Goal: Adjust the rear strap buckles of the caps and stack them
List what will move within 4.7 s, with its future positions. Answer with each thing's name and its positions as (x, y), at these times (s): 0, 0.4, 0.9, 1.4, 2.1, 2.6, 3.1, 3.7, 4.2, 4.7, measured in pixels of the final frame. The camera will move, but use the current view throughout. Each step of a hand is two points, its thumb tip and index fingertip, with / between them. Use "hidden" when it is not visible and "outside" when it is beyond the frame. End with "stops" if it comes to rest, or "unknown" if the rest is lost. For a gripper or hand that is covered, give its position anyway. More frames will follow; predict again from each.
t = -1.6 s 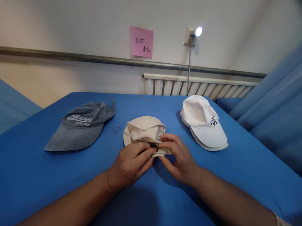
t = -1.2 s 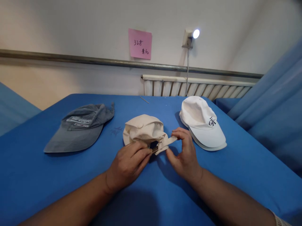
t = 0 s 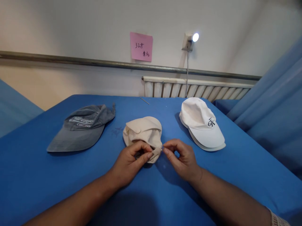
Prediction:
left hand: (153, 153)/(152, 156) (149, 148)/(146, 150) (151, 150)/(148, 151) (147, 145)/(144, 148) (147, 148)/(143, 149) (153, 157)/(148, 143) (147, 151)/(147, 141) (152, 157)/(152, 146) (151, 155)/(154, 154) (150, 163)/(160, 154)
right hand: (166, 151)/(163, 150) (158, 153)/(161, 144) (161, 149)/(166, 146) (160, 145)/(160, 140) (161, 148)/(152, 145) (160, 142)/(161, 143) (161, 156)/(160, 147) (160, 152)/(155, 150) (155, 156)/(155, 152) (161, 159)/(153, 156)

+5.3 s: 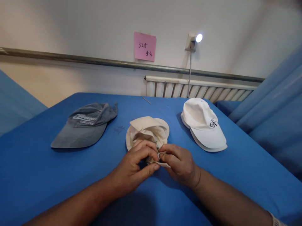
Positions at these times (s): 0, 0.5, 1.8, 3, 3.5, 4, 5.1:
left hand: (158, 164)/(158, 164) (149, 158)/(144, 163) (153, 154)/(146, 161) (151, 157)/(156, 147) (151, 156)/(154, 151) (152, 155)/(155, 157) (151, 153)/(155, 152)
right hand: (163, 160)/(158, 161) (162, 161)/(156, 162) (159, 165)/(155, 165) (166, 156)/(162, 158) (165, 157)/(161, 158) (164, 158)/(158, 158) (167, 156)/(160, 156)

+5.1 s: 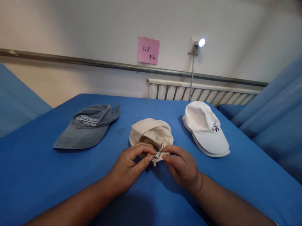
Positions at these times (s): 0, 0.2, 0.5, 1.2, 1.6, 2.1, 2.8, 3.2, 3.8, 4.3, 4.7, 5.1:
left hand: (153, 156)/(157, 156) (153, 157)/(157, 152) (153, 158)/(157, 161) (155, 159)/(161, 153) (156, 157)/(159, 157) (152, 159)/(159, 155) (151, 166)/(161, 159) (149, 166)/(158, 160) (154, 163)/(157, 164) (155, 162)/(158, 154) (154, 161)/(159, 153) (152, 160)/(156, 158)
right hand: (169, 160)/(162, 160) (168, 161)/(161, 161) (167, 163)/(161, 163) (161, 161)/(159, 159) (159, 160)/(158, 161) (163, 157)/(161, 157) (170, 161)/(166, 164) (169, 163)/(165, 166) (167, 162)/(164, 166) (168, 159)/(164, 160) (166, 160)/(162, 160) (162, 158)/(156, 155)

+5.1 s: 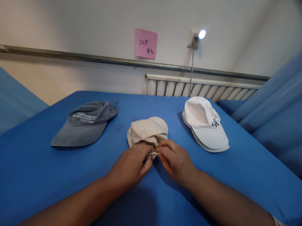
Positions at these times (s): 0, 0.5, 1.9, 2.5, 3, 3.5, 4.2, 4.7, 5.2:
left hand: (151, 156)/(154, 154) (152, 150)/(151, 154) (156, 154)/(155, 157) (156, 152)/(156, 151) (156, 152)/(156, 150) (156, 151)/(153, 148) (155, 157)/(161, 148) (155, 152)/(155, 150) (156, 153)/(158, 151)
right hand: (160, 154)/(154, 152) (163, 153)/(157, 147) (159, 157)/(157, 155) (158, 155)/(154, 157) (158, 154)/(157, 159) (159, 155)/(157, 157) (160, 155)/(158, 157) (158, 158)/(158, 157) (160, 157)/(160, 160)

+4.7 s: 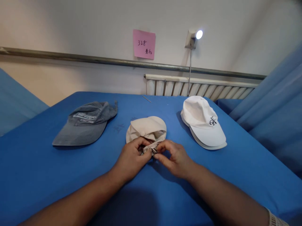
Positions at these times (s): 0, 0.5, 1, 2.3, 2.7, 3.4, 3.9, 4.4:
left hand: (154, 150)/(154, 148) (155, 151)/(157, 149) (151, 147)/(152, 145) (152, 155)/(155, 148) (148, 144)/(150, 142) (147, 148)/(151, 142) (147, 147)/(148, 141) (146, 155)/(154, 150)
right hand: (156, 155)/(157, 154) (158, 154)/(159, 157) (167, 151)/(168, 154) (165, 146)/(165, 150) (164, 146)/(161, 144) (166, 141)/(161, 139) (168, 144)/(164, 144) (169, 145)/(166, 143)

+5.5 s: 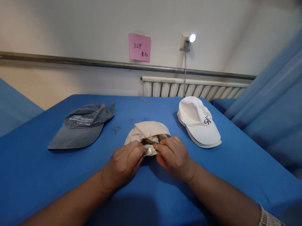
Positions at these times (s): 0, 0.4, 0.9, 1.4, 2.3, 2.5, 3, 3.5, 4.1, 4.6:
right hand: (158, 151)/(154, 150) (162, 149)/(161, 153) (163, 152)/(163, 155) (154, 153)/(155, 153) (156, 150)/(152, 150) (156, 151)/(154, 150) (162, 149)/(156, 150) (160, 154)/(159, 156) (170, 145)/(167, 145) (167, 154)/(162, 148)

